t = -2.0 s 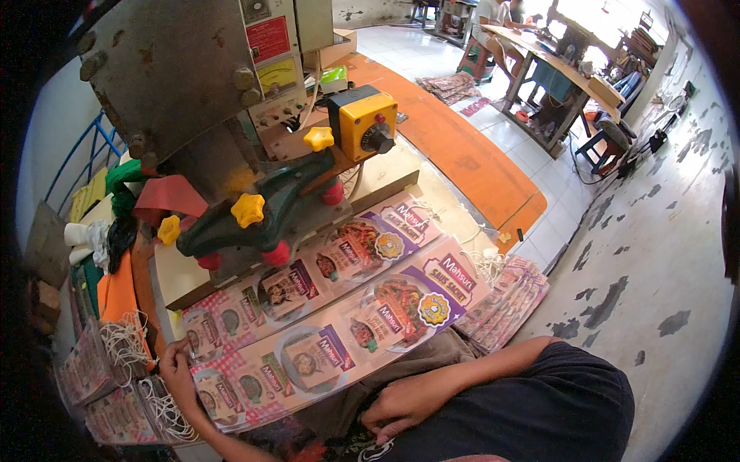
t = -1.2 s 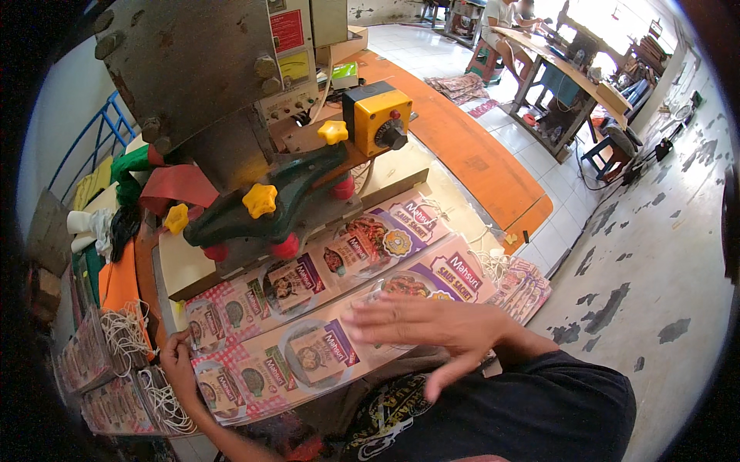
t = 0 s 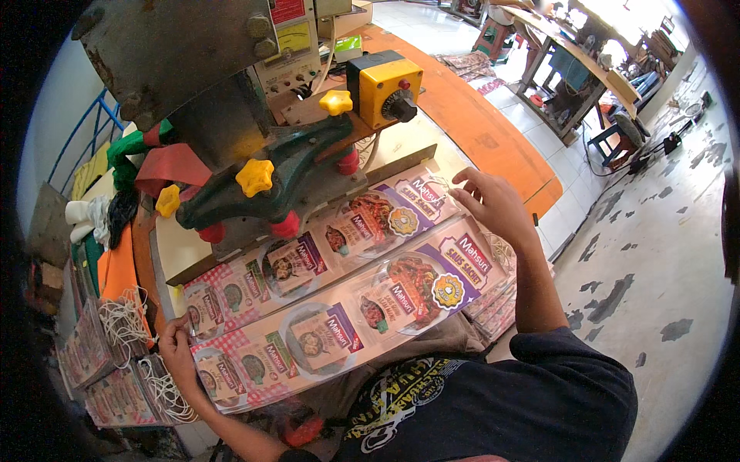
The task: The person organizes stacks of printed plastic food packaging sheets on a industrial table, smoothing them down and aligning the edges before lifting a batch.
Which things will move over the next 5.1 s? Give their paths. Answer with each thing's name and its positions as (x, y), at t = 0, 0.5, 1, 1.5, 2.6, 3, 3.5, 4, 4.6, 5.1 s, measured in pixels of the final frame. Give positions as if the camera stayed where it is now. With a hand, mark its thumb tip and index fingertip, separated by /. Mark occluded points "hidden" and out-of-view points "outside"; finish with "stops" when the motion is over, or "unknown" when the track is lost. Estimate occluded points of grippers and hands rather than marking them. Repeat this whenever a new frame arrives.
right hand: (455, 192)/(460, 184) (449, 186)/(451, 187) (453, 183)/(453, 186) (451, 181)/(453, 184) (451, 181)/(447, 184) (451, 180)/(446, 183) (450, 183)/(446, 186) (448, 184)/(445, 184) stops

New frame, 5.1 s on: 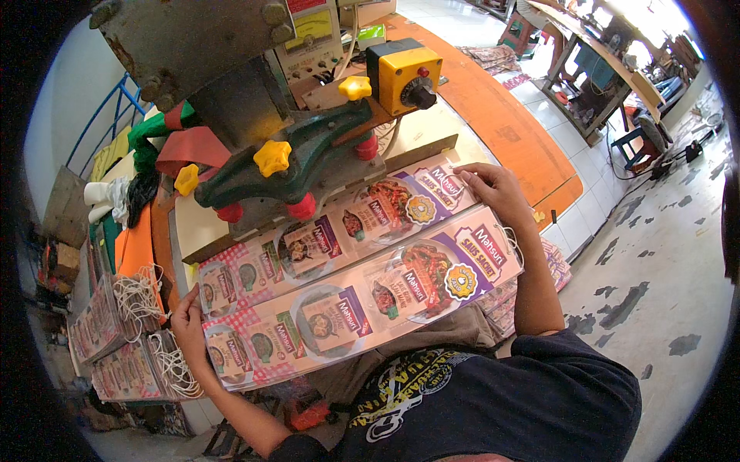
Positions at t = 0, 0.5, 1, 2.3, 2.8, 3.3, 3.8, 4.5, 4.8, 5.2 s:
pink printed plastic packaging strip: (320, 238) (321, 236) (321, 234) (324, 236) (332, 246) (338, 265) (349, 273) (328, 275) stops
left hand: (193, 301)/(194, 285) (192, 301)/(193, 287) (191, 296)/(190, 280) (191, 300)/(184, 286) (185, 311)/(174, 294) (180, 369)/(158, 351) (190, 381)/(153, 364) (173, 365)/(170, 350) stops
right hand: (466, 175)/(461, 171) (467, 173)/(462, 167) (474, 174)/(467, 158) (479, 171)/(484, 165) (499, 164)/(501, 156) (534, 161)/(509, 139) (533, 167)/(518, 153) (519, 176)/(502, 166) (511, 181)/(492, 175) (508, 181)/(489, 170)

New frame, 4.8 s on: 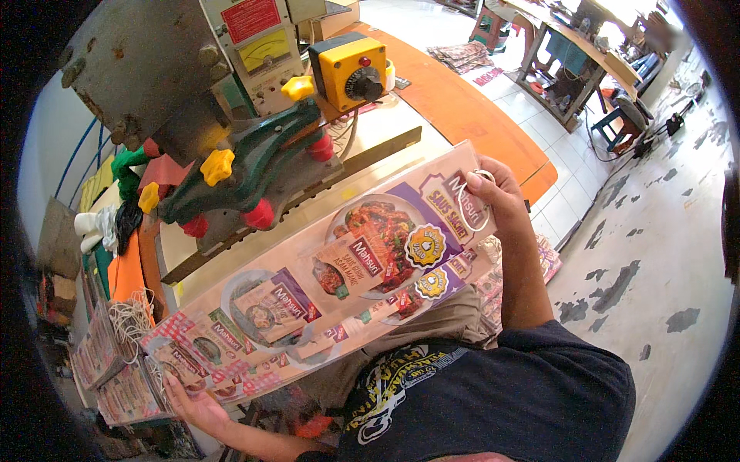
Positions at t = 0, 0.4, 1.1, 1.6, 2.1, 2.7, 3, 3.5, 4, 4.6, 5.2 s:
pink printed plastic packaging strip: (304, 289) (304, 289) (342, 361) (346, 318) (328, 320) (323, 318) (331, 314) stops
left hand: (171, 380)/(165, 371) (171, 379)/(165, 366) (196, 434)/(180, 409) (188, 393)/(170, 380) (213, 376)/(201, 366) (202, 374)/(193, 366) (214, 369)/(201, 360) (175, 379)/(166, 370) (160, 402)/(144, 392) (160, 400)/(143, 391) (155, 403)/(139, 389)
right hand: (471, 176)/(454, 172) (469, 176)/(450, 168) (488, 239)/(477, 210) (470, 201)/(463, 187) (475, 201)/(470, 190) (477, 190)/(468, 173) (474, 197)/(468, 188) (471, 179)/(469, 174) (469, 173)/(465, 171) (463, 173)/(457, 171) (462, 171)/(456, 168)

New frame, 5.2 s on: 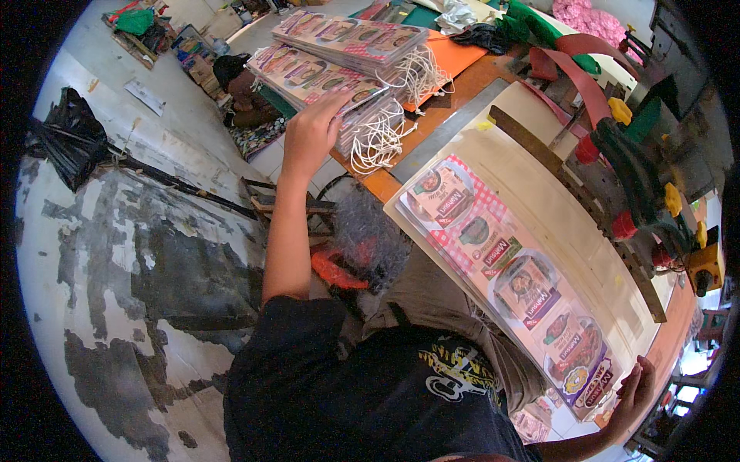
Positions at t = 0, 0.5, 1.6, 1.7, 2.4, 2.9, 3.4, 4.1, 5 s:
pink printed plastic packaging strip: (308, 75) (310, 74) (422, 164) (419, 165) (286, 138) (437, 268) (526, 281) (518, 341) (574, 327)
left hand: (337, 116)/(348, 95) (329, 112)/(351, 85) (356, 209)/(356, 201) (304, 174)/(331, 171) (285, 97)/(311, 108) (464, 236)/(441, 220) (515, 222)/(487, 189) (478, 199)/(446, 190) (489, 153)/(469, 151)
right hand: (639, 366)/(638, 359) (636, 374)/(633, 368) (541, 329)/(538, 297) (526, 341)/(519, 317) (520, 369)/(519, 337) (602, 356)/(594, 324) (637, 365)/(627, 344) (635, 383)/(628, 367) (647, 411)/(647, 394)

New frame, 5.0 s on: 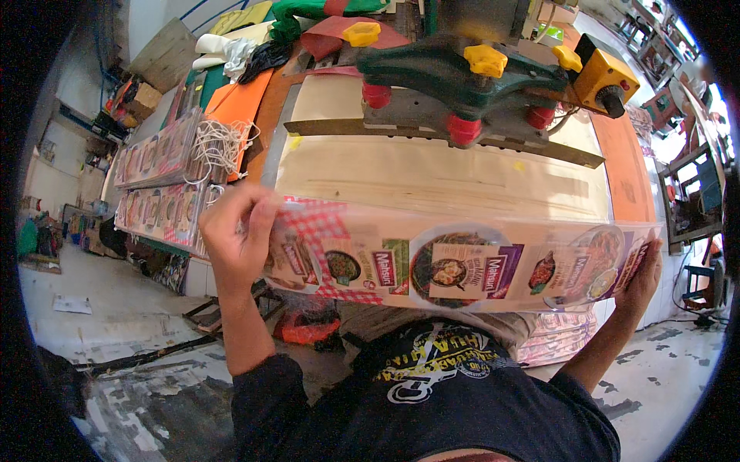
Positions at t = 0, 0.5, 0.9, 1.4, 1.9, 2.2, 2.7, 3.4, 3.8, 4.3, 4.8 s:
pink printed plastic packaging strip: (480, 268) (488, 231) (449, 205) (445, 176) (443, 181) (449, 182) (442, 181) stops
left hand: (270, 192)/(266, 197) (266, 182)/(276, 169) (290, 162)/(284, 142) (303, 161)/(305, 150) (306, 164)/(308, 151) (306, 159)/(307, 153) (300, 161)/(300, 153) (295, 161)/(298, 149) stops
right hand: (657, 244)/(643, 229) (646, 237)/(637, 225) (606, 213)/(607, 196) (583, 189)/(580, 179) (585, 197)/(578, 192) (588, 203)/(580, 197) (576, 200)/(574, 190) (576, 194)/(574, 191) (576, 196)/(575, 191) (577, 194)/(573, 191) (583, 202)/(575, 188)

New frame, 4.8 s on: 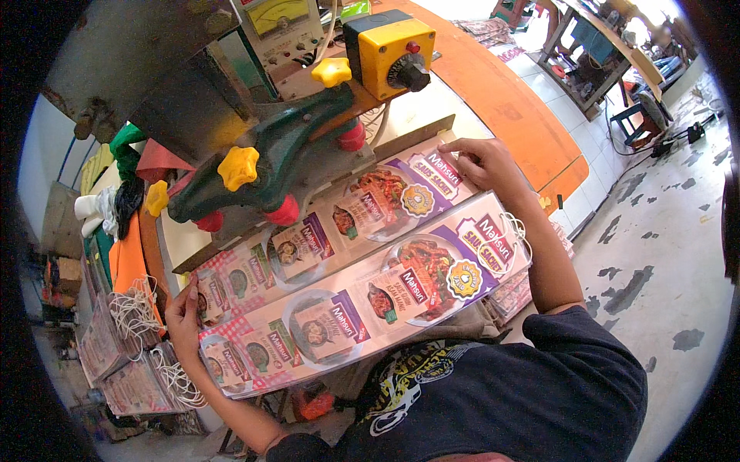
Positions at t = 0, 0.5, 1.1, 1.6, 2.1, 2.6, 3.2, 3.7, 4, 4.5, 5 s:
right hand: (464, 158)/(448, 150) (456, 156)/(448, 151) (458, 158)/(448, 151) (459, 159)/(450, 152) (460, 159)/(449, 154) (459, 158)/(448, 151) (462, 157)/(449, 153) (463, 157)/(452, 147) (469, 151)/(452, 145) (472, 145)/(454, 140) (458, 155)/(448, 146)

